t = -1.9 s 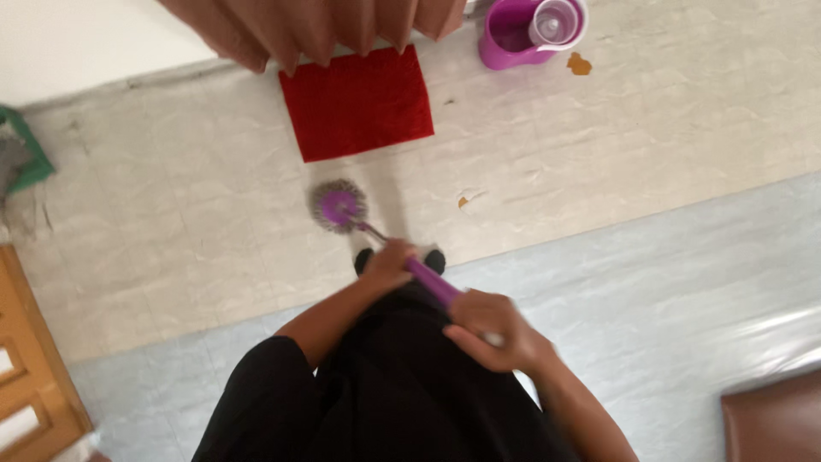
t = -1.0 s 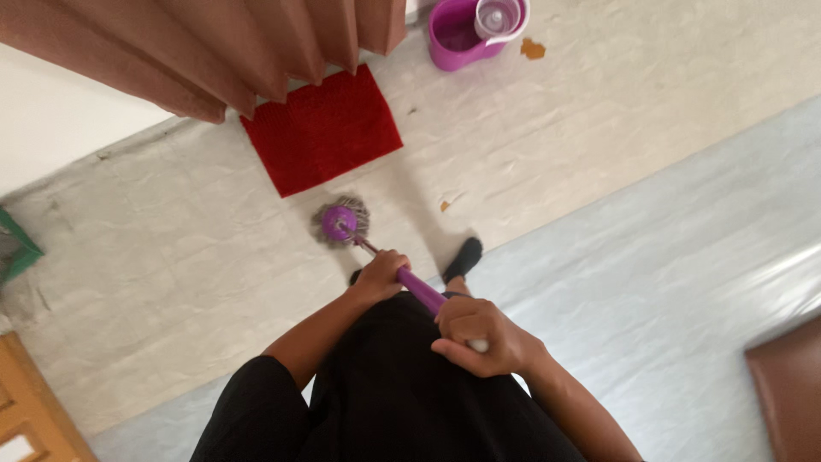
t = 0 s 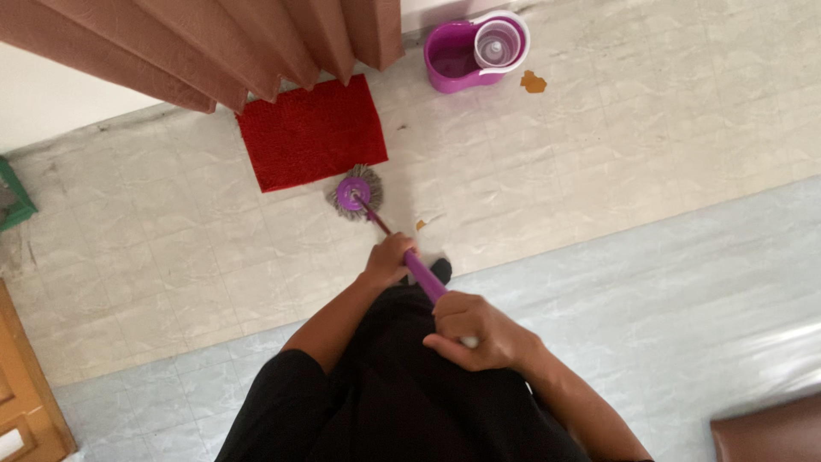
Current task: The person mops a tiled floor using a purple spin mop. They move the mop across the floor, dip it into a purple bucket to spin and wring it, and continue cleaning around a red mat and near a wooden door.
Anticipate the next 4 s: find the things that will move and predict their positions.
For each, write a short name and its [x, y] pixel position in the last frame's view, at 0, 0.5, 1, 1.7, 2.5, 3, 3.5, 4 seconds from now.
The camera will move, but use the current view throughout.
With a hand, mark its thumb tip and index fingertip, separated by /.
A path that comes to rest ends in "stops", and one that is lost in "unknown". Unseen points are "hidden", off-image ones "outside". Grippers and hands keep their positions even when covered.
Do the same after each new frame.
purple spin mop: [416, 264] [456, 223] [422, 141] [559, 178] [576, 232] [547, 270] [548, 275] [654, 238]
left hand: [418, 264]/[415, 256] [457, 225]/[456, 222] [428, 135]/[424, 145] [539, 187]/[539, 178] [551, 234]/[551, 231] [528, 270]/[527, 254] [518, 269]/[518, 262] [620, 237]/[612, 237]
right hand: [428, 342]/[464, 344] [436, 286]/[466, 301] [412, 186]/[429, 204] [593, 226]/[619, 242] [638, 312]/[674, 318] [602, 354]/[635, 361] [616, 371]/[647, 368] [761, 298]/[798, 310]

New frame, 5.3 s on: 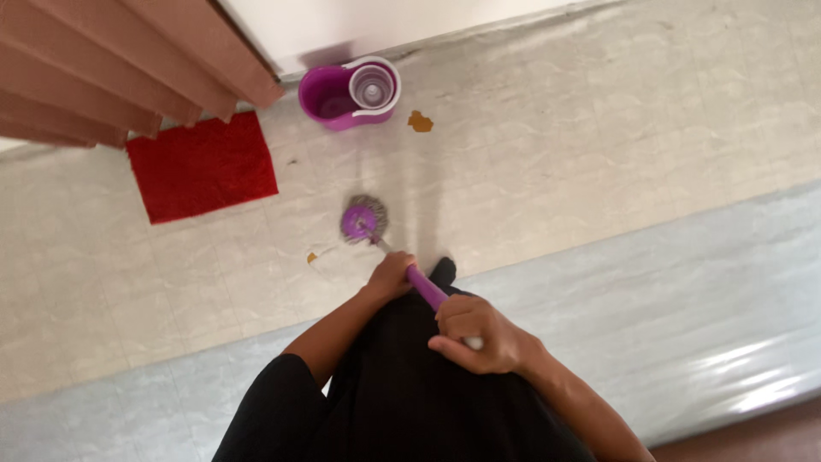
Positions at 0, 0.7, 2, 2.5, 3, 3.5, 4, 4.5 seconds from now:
purple spin mop: [418, 278] [477, 259] [617, 224] [563, 199] [598, 210] [675, 205] [712, 198] [691, 265]
left hand: [418, 278]/[414, 272] [479, 261]/[468, 252] [589, 233]/[580, 228] [535, 217]/[528, 211] [562, 225]/[562, 218] [636, 216]/[629, 210] [661, 206]/[652, 202] [650, 270]/[638, 263]
right hand: [431, 344]/[465, 346] [461, 340]/[496, 349] [685, 270]/[725, 278] [621, 246]/[657, 248] [661, 243]/[691, 255] [746, 254]/[790, 259] [812, 240]/outside [781, 338]/outside

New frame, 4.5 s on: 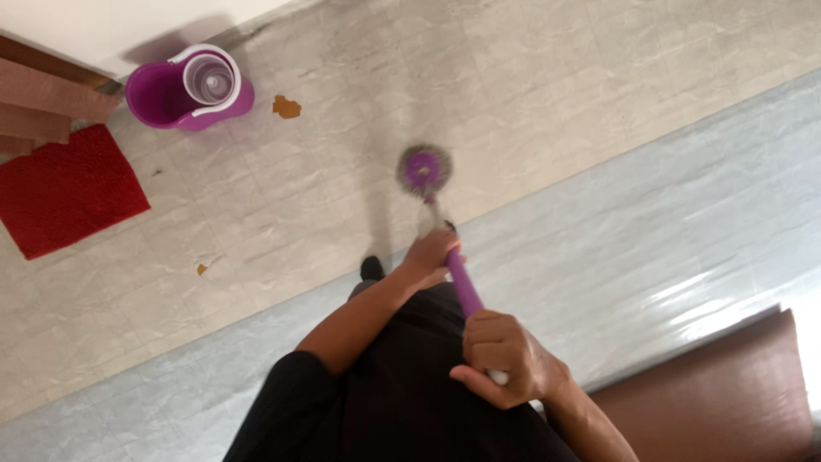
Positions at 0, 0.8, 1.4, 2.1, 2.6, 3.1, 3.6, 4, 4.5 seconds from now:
purple spin mop: [457, 267] [435, 322] [492, 329] [433, 352] [411, 345] [358, 336] [301, 376] [344, 367] [298, 383]
left hand: [464, 261]/[454, 255] [446, 306]/[432, 295] [490, 301]/[487, 300] [422, 319]/[422, 316] [427, 310]/[420, 306] [390, 309]/[385, 304] [328, 346]/[323, 338] [370, 330]/[367, 326] [321, 345]/[318, 345]
right hand: [453, 370]/[490, 373] [416, 436]/[452, 449] [482, 435]/[513, 449] [474, 452]/[502, 455] outside [310, 455]/outside outside outside outside

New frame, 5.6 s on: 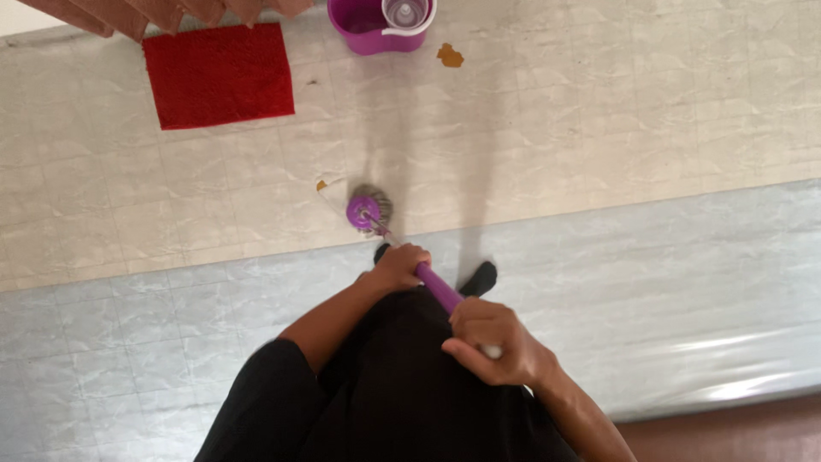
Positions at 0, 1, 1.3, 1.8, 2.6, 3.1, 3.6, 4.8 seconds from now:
purple spin mop: [427, 275] [386, 273] [445, 300] [394, 312] [356, 300] [246, 282] [228, 277] [256, 334]
left hand: [426, 280]/[426, 272] [392, 272]/[392, 262] [453, 291]/[453, 282] [395, 303]/[398, 292] [385, 293]/[388, 283] [295, 281]/[294, 275] [283, 270]/[284, 263] [301, 321]/[303, 311]
right hand: [449, 348]/[475, 354] [384, 356]/[415, 361] [427, 399]/[459, 411] [402, 404]/[431, 406] [289, 407]/[314, 412] [158, 358]/[187, 370] [120, 367]/[151, 374] [161, 440]/[186, 453]

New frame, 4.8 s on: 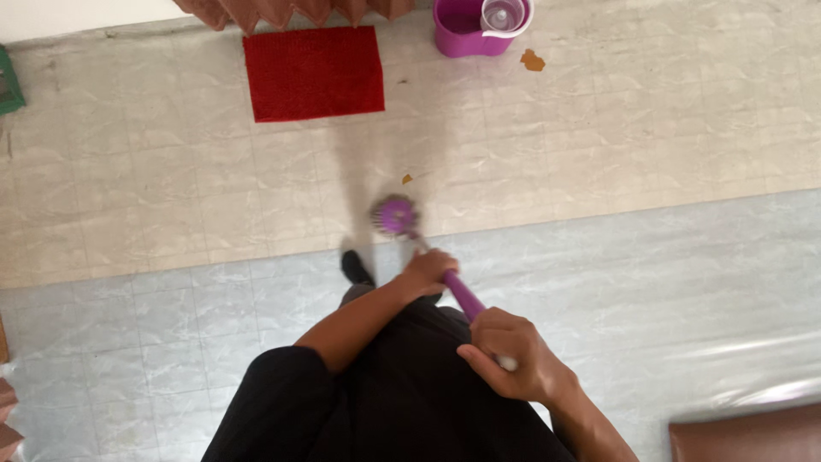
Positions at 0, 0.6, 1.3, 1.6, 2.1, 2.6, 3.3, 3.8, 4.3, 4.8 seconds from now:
purple spin mop: [454, 282] [314, 263] [285, 247] [276, 242] [299, 264] [291, 269] [190, 286] [171, 269] [162, 261] [203, 286]
left hand: [450, 287]/[452, 278] [338, 276]/[343, 265] [328, 258]/[330, 249] [317, 251]/[317, 241] [337, 269]/[340, 260] [320, 275]/[321, 268] [253, 294]/[257, 284] [240, 272]/[241, 265] [217, 264]/[219, 253] [267, 282]/[267, 275]
right hand: [462, 351]/[491, 362] [248, 324]/[280, 322] [182, 309]/[209, 316] [196, 298]/[226, 307] [215, 339]/[242, 338] [252, 319]/[278, 330] [48, 366]/[78, 364] [19, 347]/[45, 352] [59, 333]/[83, 336] [65, 382]/[96, 380]

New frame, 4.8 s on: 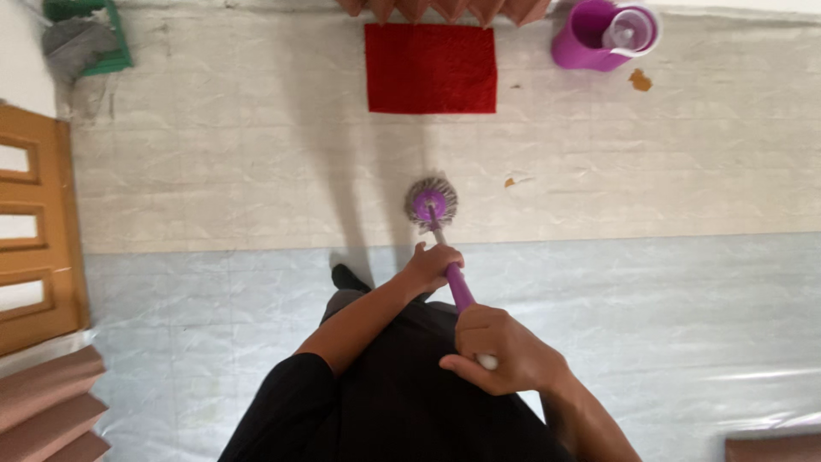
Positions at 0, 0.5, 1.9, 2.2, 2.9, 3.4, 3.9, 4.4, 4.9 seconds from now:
purple spin mop: [455, 278] [294, 263] [317, 299] [297, 299] [291, 297] [159, 276] [153, 258] [225, 260] [190, 262]
left hand: [458, 277]/[458, 270] [307, 265]/[312, 259] [350, 298]/[348, 291] [321, 299]/[323, 290] [329, 296]/[337, 288] [213, 282]/[217, 274] [216, 264]/[219, 255] [281, 265]/[280, 260] [241, 265]/[242, 260]
right hand: [443, 365]/[478, 367] [272, 333]/[302, 334] [242, 381]/[275, 389] [254, 378]/[286, 381] [180, 396]/[216, 394] [52, 340]/[82, 347] [4, 333]/[31, 334] [103, 331]/[126, 341] [86, 345]/[120, 335]

